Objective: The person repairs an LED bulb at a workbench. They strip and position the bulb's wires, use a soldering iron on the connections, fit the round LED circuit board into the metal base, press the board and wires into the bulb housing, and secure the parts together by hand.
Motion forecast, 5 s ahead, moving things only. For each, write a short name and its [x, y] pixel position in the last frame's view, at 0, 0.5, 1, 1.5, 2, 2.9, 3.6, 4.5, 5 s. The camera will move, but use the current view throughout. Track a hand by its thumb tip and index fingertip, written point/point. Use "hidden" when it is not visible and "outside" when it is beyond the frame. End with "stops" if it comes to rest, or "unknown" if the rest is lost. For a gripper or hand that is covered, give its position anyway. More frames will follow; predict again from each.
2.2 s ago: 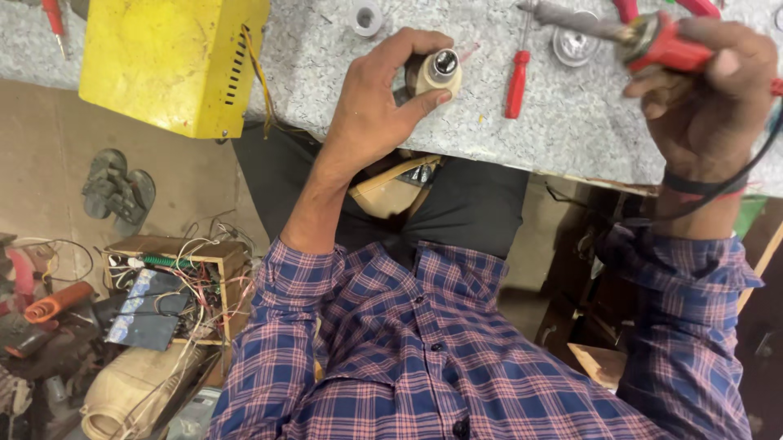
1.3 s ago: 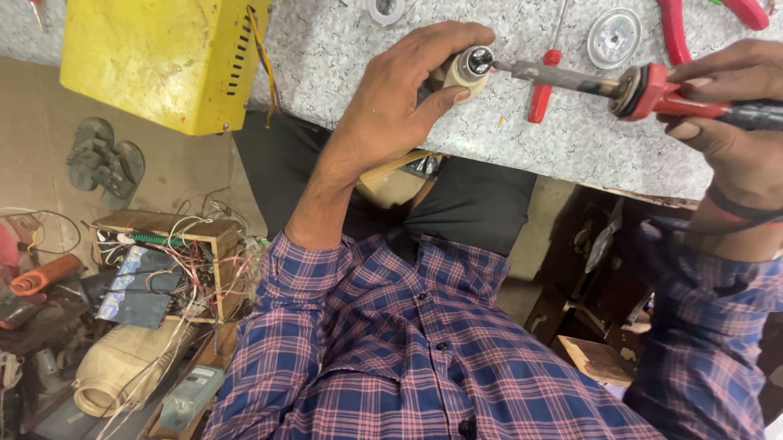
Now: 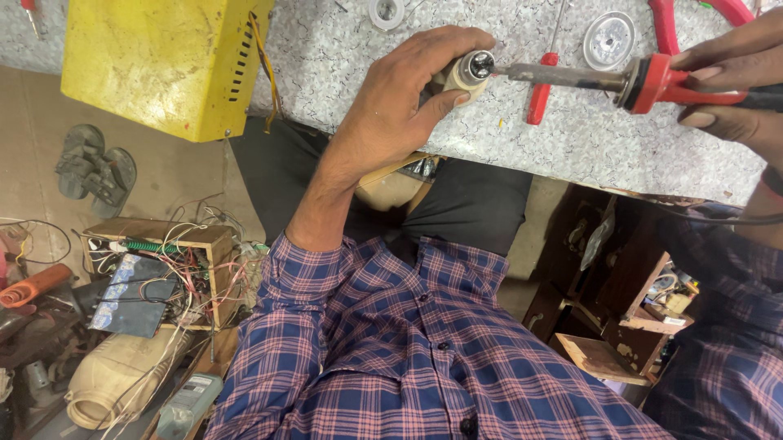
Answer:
red and black soldering iron: [655, 84] [647, 81] [637, 74] [643, 72] [642, 61] [699, 67] [660, 84] stops
left hand: [462, 95]/[488, 42] [465, 92]/[487, 40] [458, 88]/[479, 35] [456, 92]/[478, 36] [463, 95]/[486, 39] [469, 102]/[469, 43] [481, 104]/[475, 51] [477, 107]/[472, 53] [477, 101]/[473, 48]
right hand: [679, 115]/[661, 74] [676, 123]/[668, 75] [666, 108]/[658, 62] [665, 107]/[646, 56] [659, 96]/[625, 44] [728, 97]/[737, 47] [687, 123]/[697, 87] [684, 131]/[694, 92] [678, 128]/[683, 89]

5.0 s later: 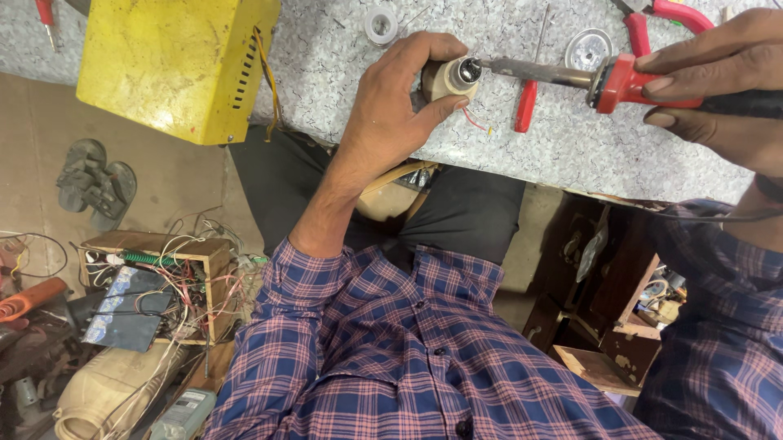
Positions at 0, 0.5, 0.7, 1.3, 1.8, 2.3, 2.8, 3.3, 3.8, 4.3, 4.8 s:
red and black soldering iron: [624, 84] [630, 81] [630, 92] [627, 92] [623, 112] [642, 125] [642, 124] [642, 126] [643, 125] [648, 116] hidden
cream LED bulb housing: [455, 78] [459, 82] [462, 82] [461, 88] [461, 92] [471, 90] [472, 94] [470, 92] [472, 92] [473, 89] [494, 88]
left hand: [465, 102]/[459, 54] [469, 107]/[464, 59] [470, 107]/[464, 58] [471, 112]/[465, 65] [472, 116]/[467, 69] [482, 113]/[476, 66] [484, 119]/[477, 69] [480, 116]/[473, 69] [483, 115]/[477, 68] [483, 113]/[478, 63] [496, 111]/[496, 60]
right hand: [648, 124]/[649, 88] [665, 119]/[663, 79] [654, 136]/[656, 98] [661, 128]/[661, 92] [652, 157]/[657, 123] [654, 159]/[667, 132] [654, 160]/[664, 131] [659, 160]/[664, 134] [657, 163]/[665, 135] [673, 154]/[684, 129] outside

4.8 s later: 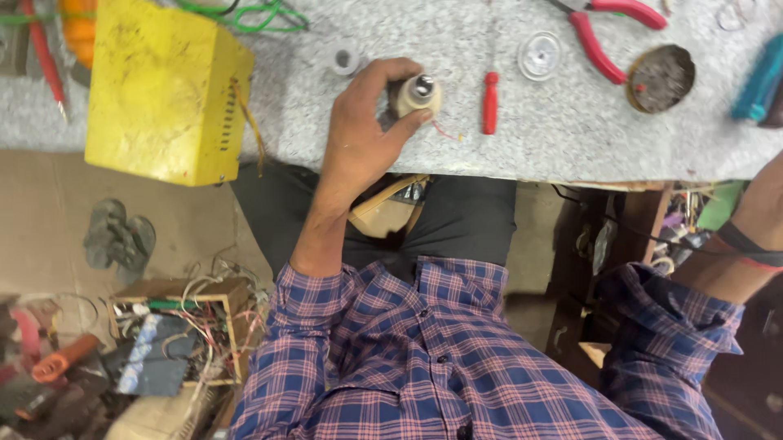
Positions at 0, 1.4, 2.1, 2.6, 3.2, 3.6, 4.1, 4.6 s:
cream LED bulb housing: [418, 97] [445, 108] [448, 122] [452, 96] [455, 94] [458, 69] [439, 66] [424, 64]
round aluminium plate: [540, 56] [540, 56] [548, 76] [526, 116] [502, 120] [519, 93] [541, 69] [532, 70]
left hand: [426, 116]/[413, 74] [402, 100]/[450, 89] [425, 117]/[460, 109] [466, 110]/[453, 72] [482, 118]/[444, 78] [483, 93]/[445, 57] [464, 85]/[433, 54] [450, 79]/[420, 51]
right hand: [722, 131]/[748, 112] [766, 119]/outside [535, 109]/[578, 32] [549, 160]/[566, 68] [518, 164]/[547, 78] [532, 132]/[571, 45] [545, 96]/[600, 17] [533, 96]/[595, 11]

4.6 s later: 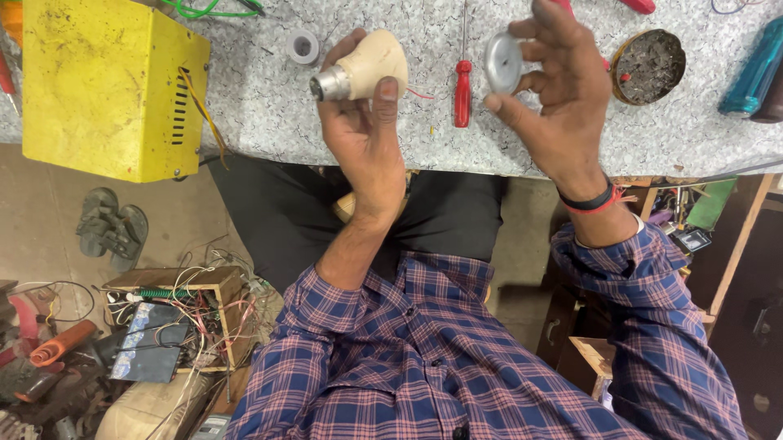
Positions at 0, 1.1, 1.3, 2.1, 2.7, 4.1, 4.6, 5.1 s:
cream LED bulb housing: [365, 70] [419, 67] [426, 67] [427, 76] [459, 93] [493, 100] [487, 96] [480, 92]
round aluminium plate: [503, 64] [492, 91] [495, 90] [495, 96] [535, 67] [528, 47] [527, 36] [524, 35]
left hand: [391, 86]/[362, 55] [451, 94]/[401, 49] [460, 94]/[403, 48] [463, 98]/[405, 70] [483, 107]/[455, 67] [525, 69]/[515, 66] [522, 63]/[518, 52] [520, 64]/[517, 54]
right hand: [482, 102]/[539, 17] [519, 118]/[497, 41] [522, 116]/[495, 40] [492, 108]/[497, 75] [538, 74]/[553, 42] [543, 60]/[543, 38] [545, 59]/[536, 40] [541, 58]/[535, 32]

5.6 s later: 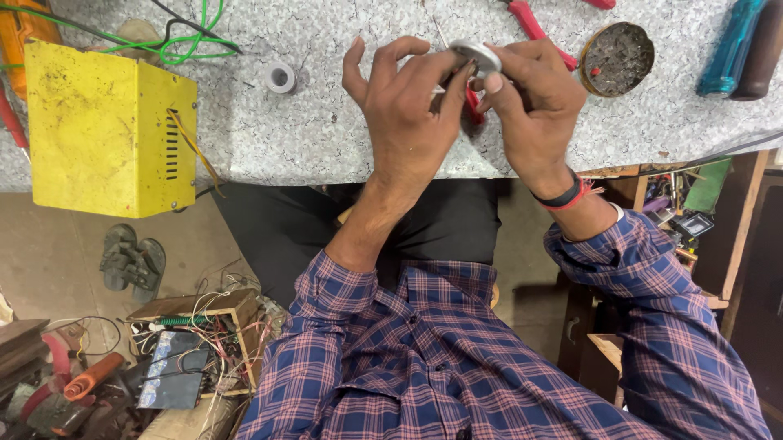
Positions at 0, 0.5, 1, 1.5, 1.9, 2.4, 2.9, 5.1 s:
cream LED bulb housing: [438, 103] [427, 106] [428, 106] [431, 108] [449, 105] [440, 109] [436, 108] [392, 76]
round aluminium plate: [476, 56] [448, 69] [447, 76] [432, 107] [449, 105] [441, 115] [437, 115] [392, 76]
left hand: [472, 70]/[459, 57] [458, 97]/[401, 32] [455, 121]/[391, 49] [435, 120]/[380, 53] [424, 121]/[438, 61] [437, 111]/[441, 60] [436, 111]/[437, 68] [400, 115]/[363, 41]
right hand: [492, 76]/[490, 50] [470, 88]/[469, 69] [478, 85]/[472, 70] [475, 98]/[472, 76] [456, 101]/[451, 65] [455, 104]/[446, 77] [447, 110]/[443, 82] outside

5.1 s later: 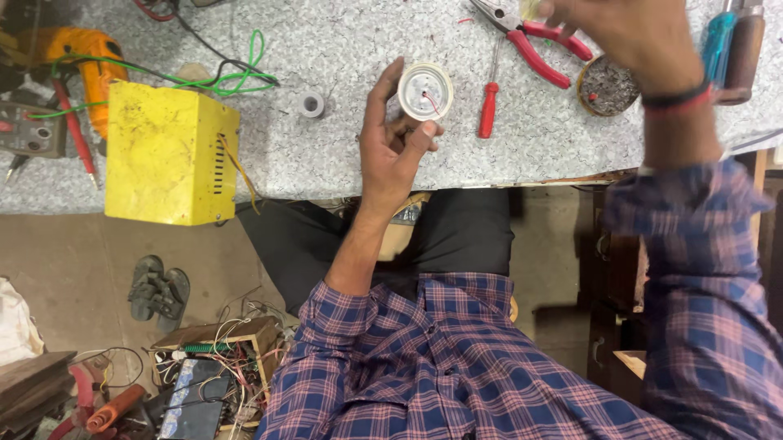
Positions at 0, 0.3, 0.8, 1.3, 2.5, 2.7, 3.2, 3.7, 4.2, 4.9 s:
cream LED bulb housing: [425, 93] [431, 89] [432, 90] [429, 101] [438, 109] [438, 110] [442, 112] [446, 118] [443, 124] [441, 123]
round aluminium plate: [425, 93] [431, 91] [431, 91] [429, 101] [438, 108] [438, 108] [442, 107] [437, 124] [445, 118] [441, 119]
round yellow LED circuit board: [533, 9] [515, 91] [512, 111] [483, 98] [453, 144] [458, 141] [461, 132] [460, 130] [467, 140] [467, 123]
left hand: [431, 126]/[399, 65] [436, 123]/[400, 68] [437, 123]/[402, 70] [424, 128]/[420, 91] [447, 130]/[441, 112] [445, 129]/[439, 115] [446, 128]/[445, 111] [441, 133]/[450, 101] [452, 134]/[449, 122] [458, 137]/[452, 123]
right hand: [549, 25]/[547, 23] [520, 105]/[524, 61] [517, 102]/[511, 83] [491, 115]/[492, 67] [446, 166]/[463, 121] [451, 163]/[470, 117] [452, 151]/[470, 107] [455, 154]/[470, 108] [457, 166]/[475, 117] [464, 143]/[473, 98]

